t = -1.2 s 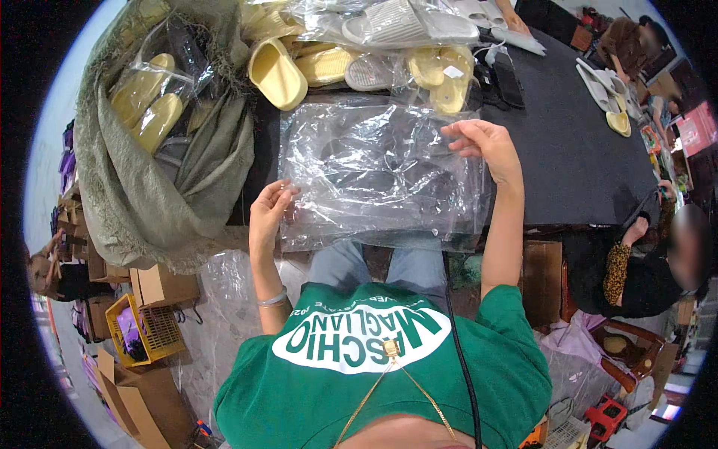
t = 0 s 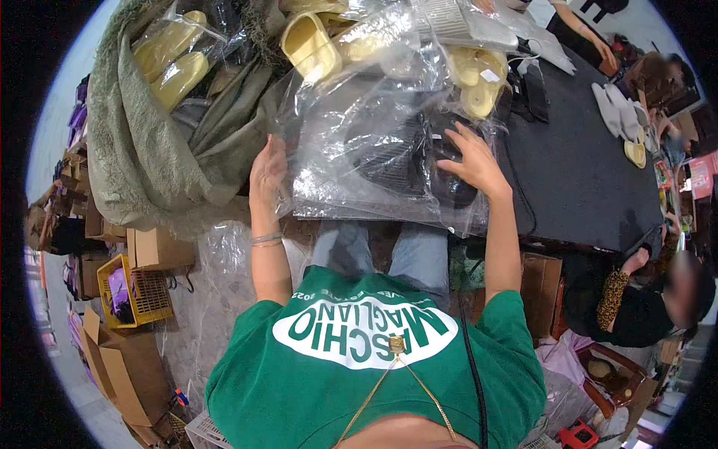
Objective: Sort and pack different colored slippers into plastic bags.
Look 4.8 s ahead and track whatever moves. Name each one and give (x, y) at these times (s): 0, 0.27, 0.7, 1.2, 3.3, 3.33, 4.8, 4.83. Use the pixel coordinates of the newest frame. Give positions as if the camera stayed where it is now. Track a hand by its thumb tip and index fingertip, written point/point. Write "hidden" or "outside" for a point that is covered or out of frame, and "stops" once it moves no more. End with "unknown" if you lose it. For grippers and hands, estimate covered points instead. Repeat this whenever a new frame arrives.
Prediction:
stack of clear plastic bags: (379, 140) (373, 123) (385, 128) (376, 125) (409, 155) (410, 155) (389, 159) (389, 159)
pair of black slippers: (413, 152) (413, 152) (413, 152) (413, 152) (612, 162) (606, 163) (419, 175) (421, 175)
loose yellow slipper: (311, 48) (311, 48) (311, 48) (311, 48) (311, 48) (311, 48) outside outside
left hand: (267, 139)/(278, 141) (270, 152)/(279, 141) (274, 137)/(286, 139) (273, 135)/(286, 137) (329, 128)/(321, 125) (329, 128)/(320, 124) (369, 12)/(348, 8) (370, 9)/(352, 5)
right hand: (443, 161)/(449, 132) (441, 144)/(452, 119) (466, 157)/(471, 165) (447, 153)/(445, 136) (621, 184)/(628, 171) (618, 182)/(625, 167) (417, 179)/(421, 159) (416, 179)/(421, 159)

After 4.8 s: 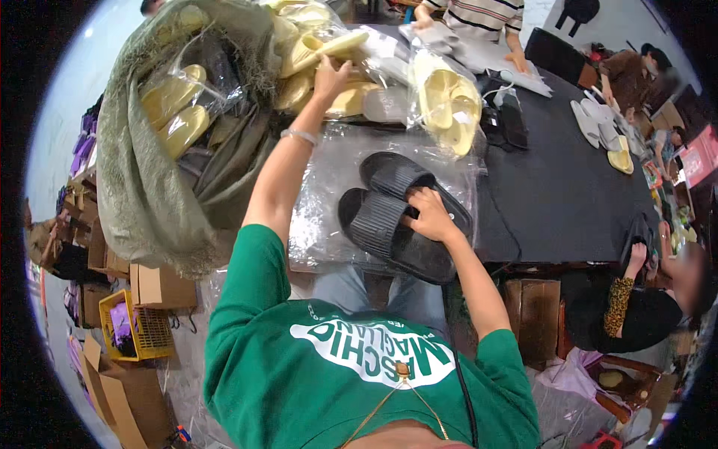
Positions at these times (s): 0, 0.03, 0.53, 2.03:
bagged pair of yellow slippers: (447, 101) (447, 101) (449, 103) (428, 59)
left hand: (350, 64)/(332, 61) (351, 61)/(335, 58) (417, 100)/(394, 104) (409, 114)/(413, 107)

